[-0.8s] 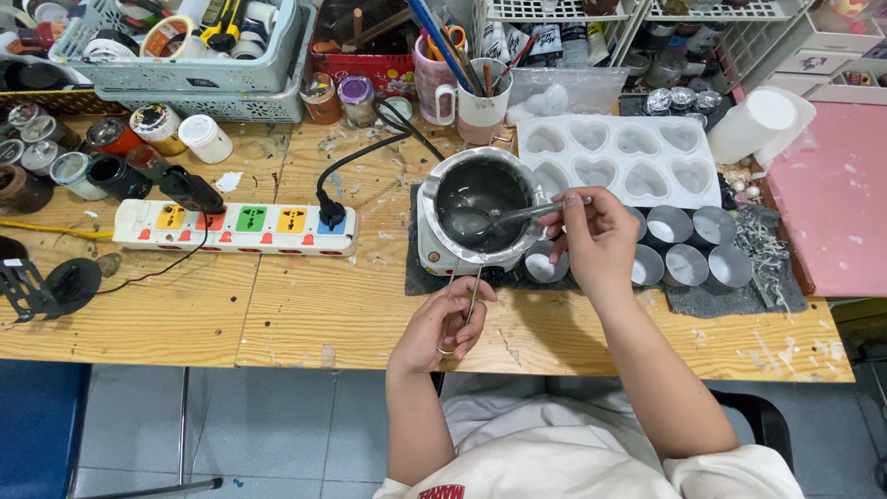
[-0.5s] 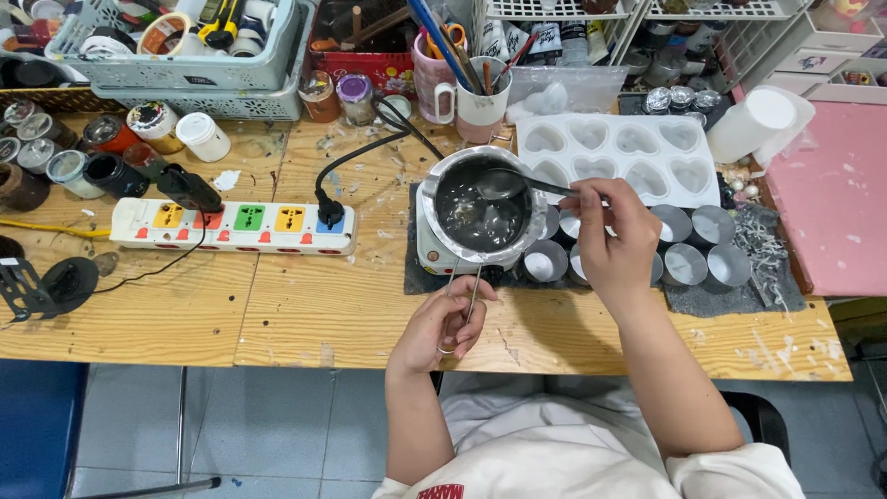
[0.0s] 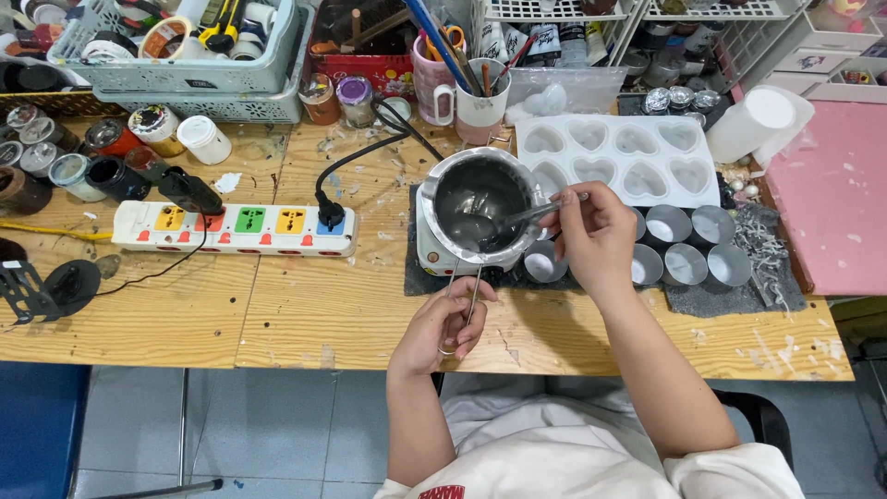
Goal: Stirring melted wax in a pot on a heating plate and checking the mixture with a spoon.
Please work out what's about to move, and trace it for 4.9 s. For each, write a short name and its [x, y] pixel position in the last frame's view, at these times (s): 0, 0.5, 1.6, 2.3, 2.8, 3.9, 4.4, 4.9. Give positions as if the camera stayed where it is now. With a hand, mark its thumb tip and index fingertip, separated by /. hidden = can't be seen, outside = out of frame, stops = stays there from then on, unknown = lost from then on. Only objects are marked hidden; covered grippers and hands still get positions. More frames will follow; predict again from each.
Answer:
metal spoon: [513, 219] [526, 190] [512, 203] [519, 202] [506, 191] [509, 200] [483, 204] [484, 172]
left hand: [461, 298]/[491, 299] [461, 298]/[490, 298] [460, 298]/[490, 297] [460, 298]/[488, 297] [461, 297]/[489, 297] [461, 294]/[489, 294] [450, 282]/[484, 288] [446, 273]/[476, 295]
right hand: [564, 195]/[556, 200] [562, 196]/[559, 192] [538, 214]/[535, 209] [548, 216]/[548, 211] [528, 215]/[523, 201] [540, 220]/[532, 212] [507, 221]/[499, 207] [537, 182]/[503, 172]

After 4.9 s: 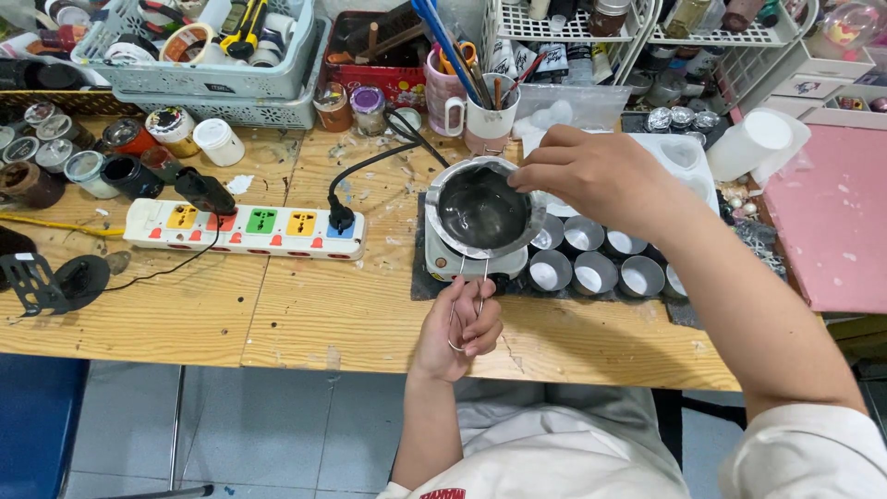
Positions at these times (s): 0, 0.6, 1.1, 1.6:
metal spoon: [499, 176] [532, 196] [517, 167] [540, 192]
right hand: [550, 188]/[518, 177] [571, 208]/[552, 197] [556, 176]/[536, 168] [594, 187]/[566, 181]

